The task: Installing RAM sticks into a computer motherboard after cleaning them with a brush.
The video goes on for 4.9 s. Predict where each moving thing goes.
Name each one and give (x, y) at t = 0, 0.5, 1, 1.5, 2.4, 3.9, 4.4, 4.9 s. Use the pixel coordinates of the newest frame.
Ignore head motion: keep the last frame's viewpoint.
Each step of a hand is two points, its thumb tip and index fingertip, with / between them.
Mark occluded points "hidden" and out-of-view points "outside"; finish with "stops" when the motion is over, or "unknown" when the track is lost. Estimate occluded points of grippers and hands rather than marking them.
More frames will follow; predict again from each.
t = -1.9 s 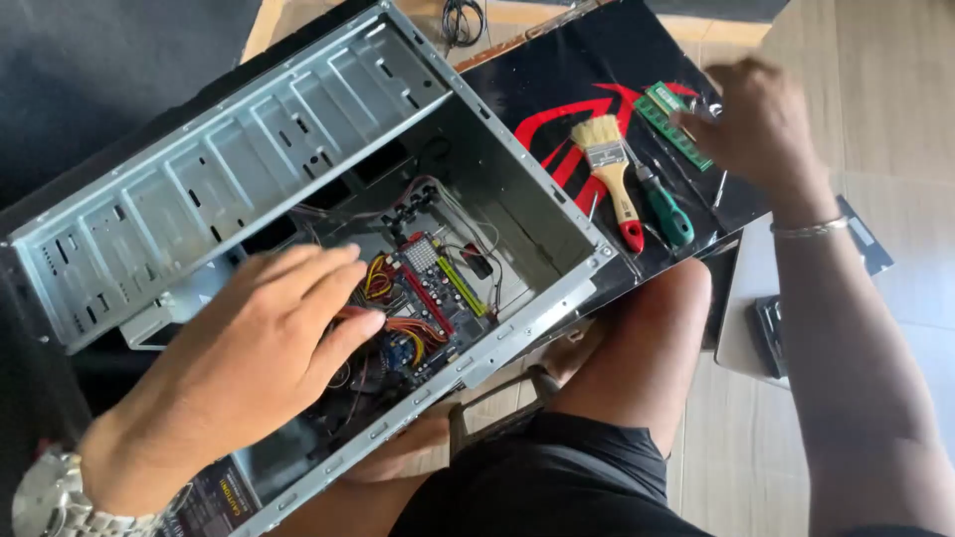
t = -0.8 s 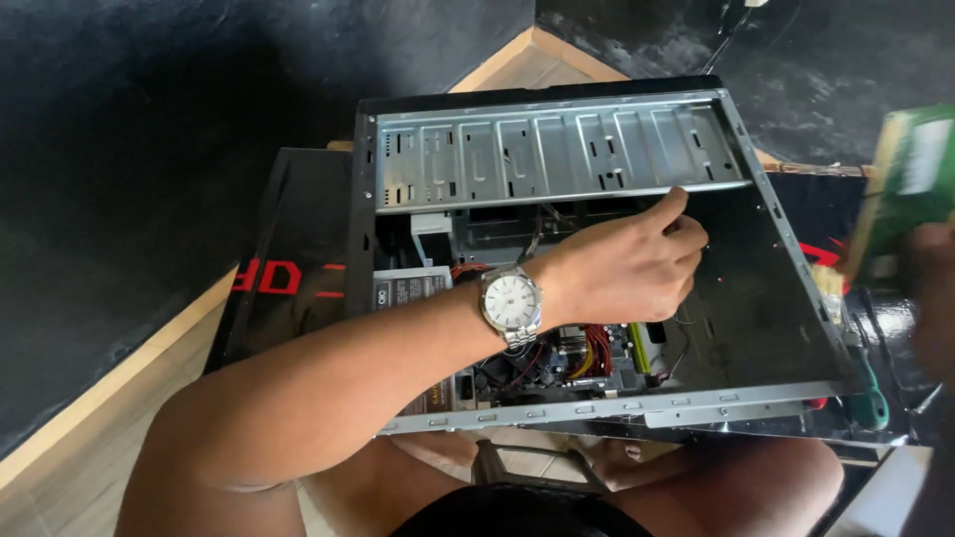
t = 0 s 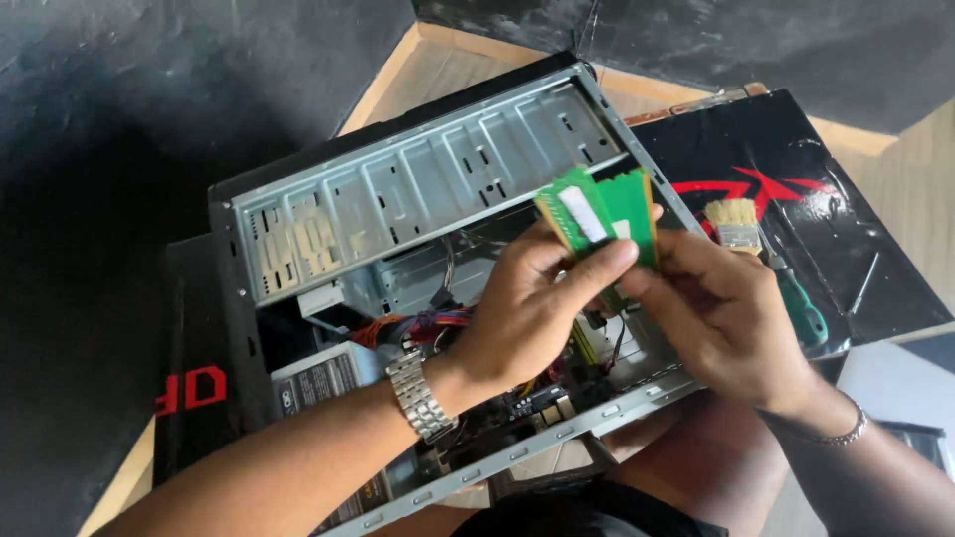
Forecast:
green RAM stick with two white labels: (585, 236) (620, 275) (643, 284) (665, 257) (611, 186) (611, 206) (602, 198) (606, 199)
green RAM stick: (630, 224) (622, 260) (616, 257) (634, 231) (565, 159) (588, 174) (579, 165) (584, 162)
wooden paintbrush with red tip: (740, 246) (740, 246) (740, 246) (740, 246) (786, 267) (794, 234) (795, 249) (793, 217)
left hand: (627, 253)/(654, 227) (609, 276)/(619, 267) (625, 278)/(622, 280) (646, 281)/(673, 252) (579, 218)/(597, 183) (578, 267)/(622, 210) (581, 261)/(619, 196) (579, 252)/(616, 200)
right hand: (630, 280)/(618, 252) (637, 297)/(628, 252) (673, 264)/(695, 192) (691, 241)/(715, 192) (799, 303)/(810, 286) (666, 198)/(699, 203) (677, 225)/(694, 215) (686, 192)/(716, 195)

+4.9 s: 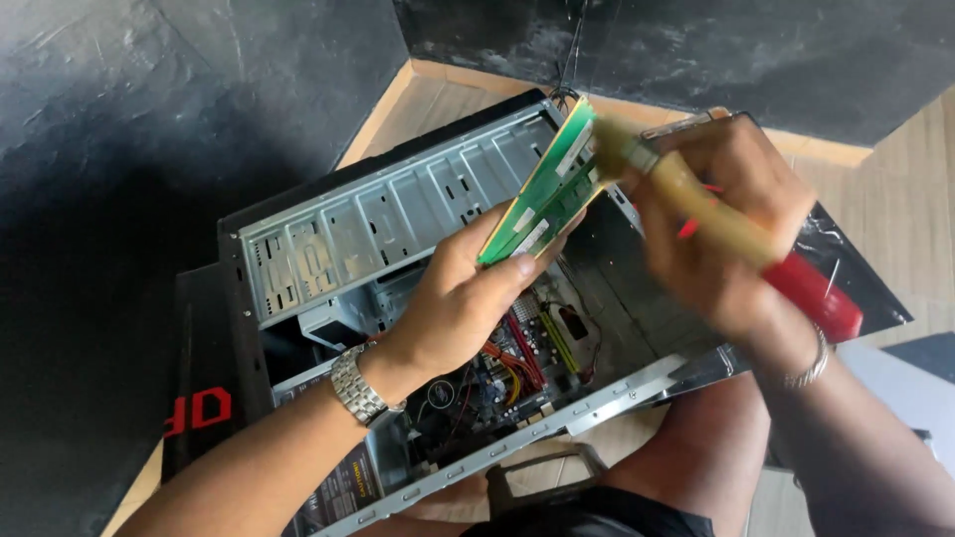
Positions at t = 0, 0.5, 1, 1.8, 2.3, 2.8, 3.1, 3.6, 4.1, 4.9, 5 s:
green RAM stick with two white labels: (555, 212) (565, 235) (556, 214) (511, 224) (428, 208) (414, 213) (407, 221) stops
green RAM stick: (537, 182) (537, 214) (537, 180) (533, 188) (429, 147) (417, 147) (423, 130) (390, 315) (433, 414) (426, 404) (419, 388)
wooden paintbrush with red tip: (719, 221) (708, 219) (723, 235) (689, 149) (550, 77) (535, 98) (529, 172) (631, 324) (600, 392) (568, 327) (566, 450)
left hand: (536, 257)/(568, 212) (544, 267)/(573, 227) (530, 256)/(561, 209) (504, 237)/(524, 212) (402, 198)/(404, 199) (398, 204)/(388, 212) (436, 163)/(361, 106) (398, 422)/(360, 188) outside/(415, 305) (437, 529)/(412, 297) (440, 531)/(395, 300)
right hand: (630, 203)/(655, 205) (588, 206)/(613, 220) (629, 210)/(634, 250) (593, 198)/(603, 179) (492, 106)/(500, 106) (462, 126)/(484, 121) (450, 164)/(473, 167) (529, 373)/(499, 326) (508, 433)/(473, 411) (483, 373)/(477, 347) (481, 460)/(488, 442)

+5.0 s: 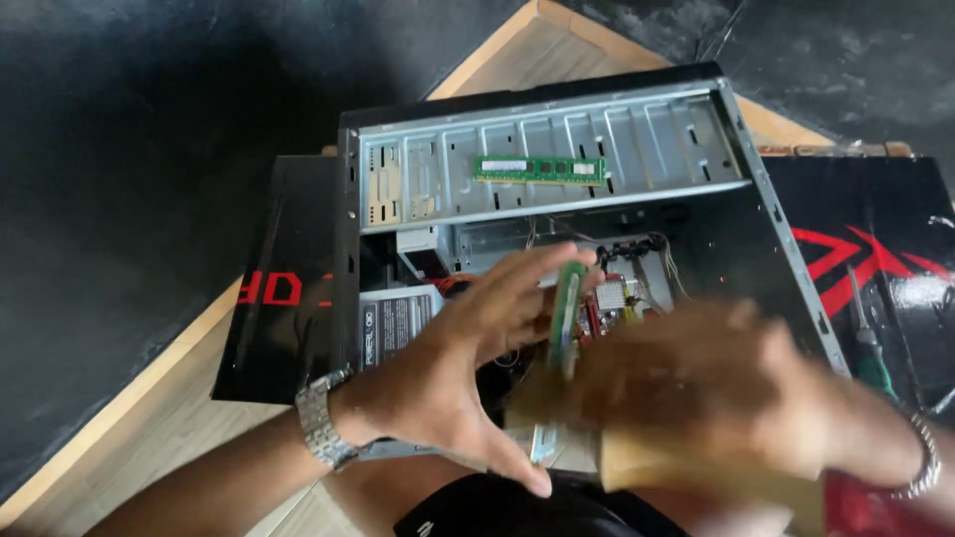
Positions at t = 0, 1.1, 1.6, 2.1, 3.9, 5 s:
green RAM stick: (558, 351) (523, 357) (507, 425) (505, 430) (566, 363) (658, 341)
wooden paintbrush with red tip: (701, 470) (681, 352) (731, 342) (740, 376) (835, 312) (804, 303)
left hand: (537, 497)/(563, 252) (572, 429)/(547, 240) (513, 504)/(511, 208) (468, 520)/(508, 217) (631, 270)/(709, 296) (644, 349)/(669, 200)
right hand: (611, 448)/(611, 429) (586, 352)/(577, 350) (589, 367)/(593, 344) (589, 404)/(583, 374) (770, 309)/(742, 291) (662, 341)/(674, 281)

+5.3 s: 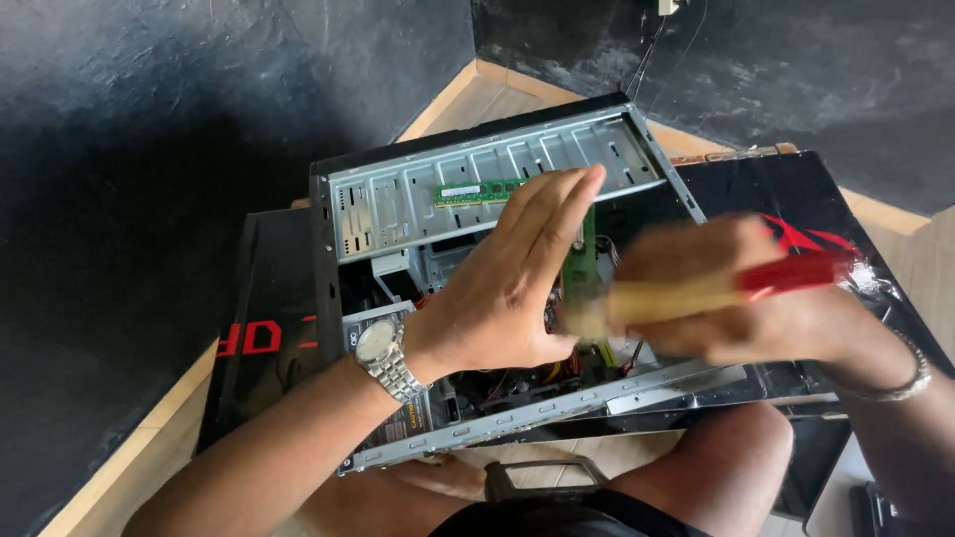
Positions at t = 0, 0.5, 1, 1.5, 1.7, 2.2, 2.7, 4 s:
green RAM stick with two white labels: (482, 191) (482, 191) (482, 191) (482, 191) (485, 192) (551, 180) (611, 264) (568, 270)
green RAM stick: (580, 268) (587, 268) (582, 259) (425, 166) (429, 201) (385, 212) stops
wooden paintbrush with red tip: (701, 292) (758, 250) (748, 241) (569, 143) (540, 185) (639, 139) hidden (700, 175)
left hand: (589, 321)/(596, 182) (610, 365)/(578, 153) (591, 364)/(563, 137) (480, 184)/(389, 142) (476, 209)/(385, 187) (504, 220)/(446, 157) (580, 285)/(585, 271) (629, 348)/(586, 190)
right hand: (640, 308)/(631, 278) (653, 276)/(653, 236) (639, 257)/(637, 225) (577, 166)/(585, 171) (535, 192)/(535, 183) (581, 180)/(591, 161) (651, 212)/(648, 196) (688, 158)/(677, 161)

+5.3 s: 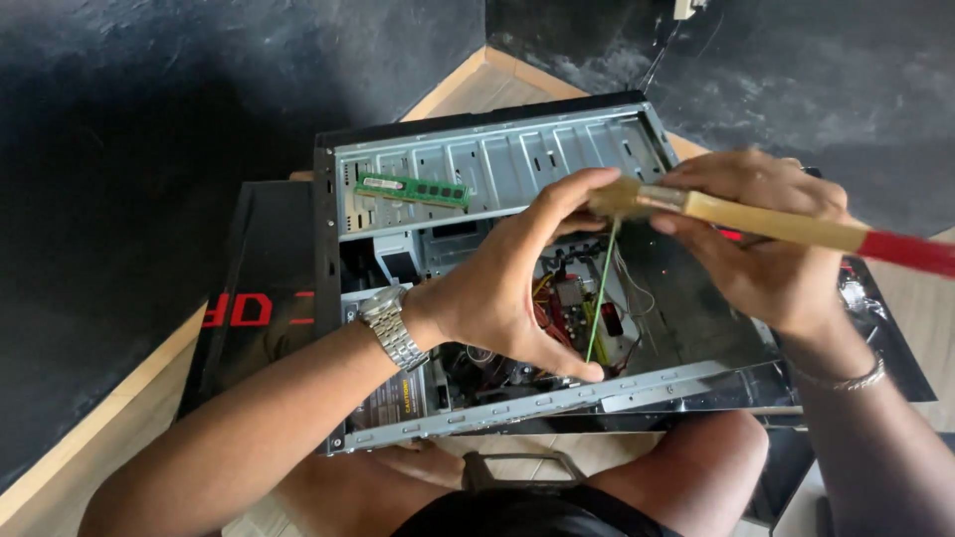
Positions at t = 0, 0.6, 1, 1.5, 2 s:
wooden paintbrush with red tip: (768, 224) (704, 299) (729, 286) (752, 273) (769, 264)
left hand: (595, 381)/(612, 174) (577, 248)/(635, 216) (596, 239)/(646, 242) (625, 245)/(657, 253) (626, 248)/(671, 272)
right hand: (651, 225)/(673, 181) (623, 280)/(614, 263) unknown

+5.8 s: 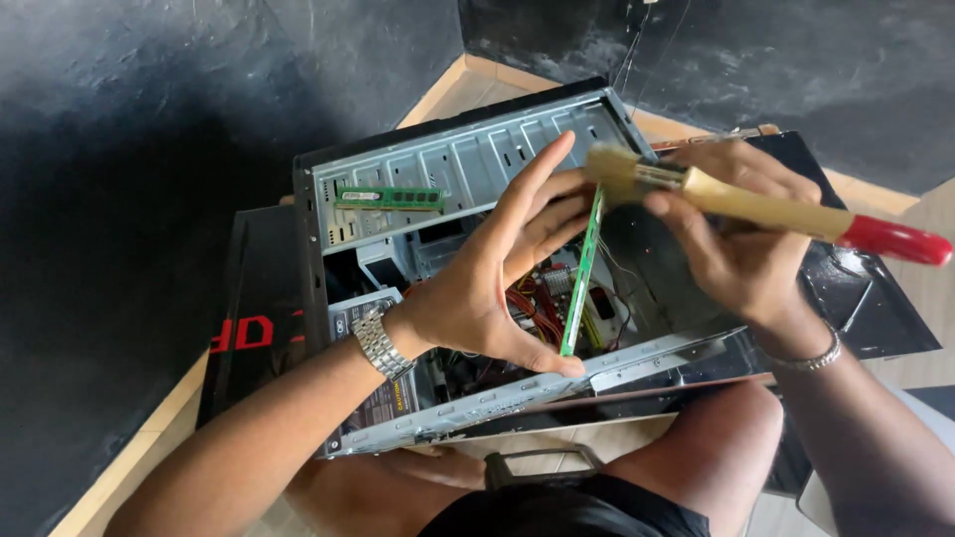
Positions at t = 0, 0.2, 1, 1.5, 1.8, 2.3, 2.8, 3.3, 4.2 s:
green RAM stick with two white labels: (585, 268) (580, 268) (599, 259) (592, 272) (589, 275) (601, 308) (612, 299) (595, 309) (565, 263)
wooden paintbrush with red tip: (761, 209) (726, 292) (673, 282) (658, 295) (657, 298) (767, 325) (739, 422) (737, 368) (857, 253)
left hand: (571, 373)/(561, 144) (570, 373)/(562, 147) (603, 348)/(611, 194) (598, 368)/(624, 202) (599, 368)/(612, 196) (584, 415)/(600, 180) (596, 411)/(612, 185) (584, 388)/(620, 207) (566, 321)/(586, 186)
right hand: (700, 214)/(655, 204) (643, 306)/(629, 295) (600, 292)/(612, 316) (591, 303)/(600, 306) (588, 308)/(600, 319) (670, 350)/(670, 309) (637, 396)/(688, 373) (656, 338)/(638, 300) (800, 229)/(804, 215)

